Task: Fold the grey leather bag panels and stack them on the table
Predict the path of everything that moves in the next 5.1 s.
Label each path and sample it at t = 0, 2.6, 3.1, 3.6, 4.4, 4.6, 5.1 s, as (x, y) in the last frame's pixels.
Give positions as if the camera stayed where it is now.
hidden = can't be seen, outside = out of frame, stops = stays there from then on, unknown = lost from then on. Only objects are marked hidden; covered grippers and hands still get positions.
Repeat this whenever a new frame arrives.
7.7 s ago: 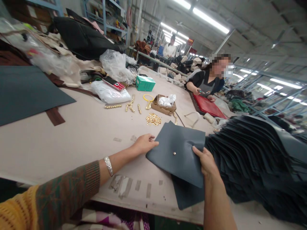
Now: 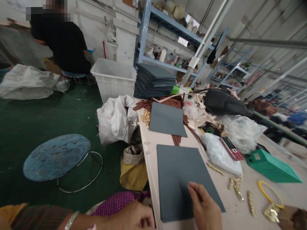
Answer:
grey leather panel with gold stud: (185, 181) hidden outside (212, 229) outside hidden hidden

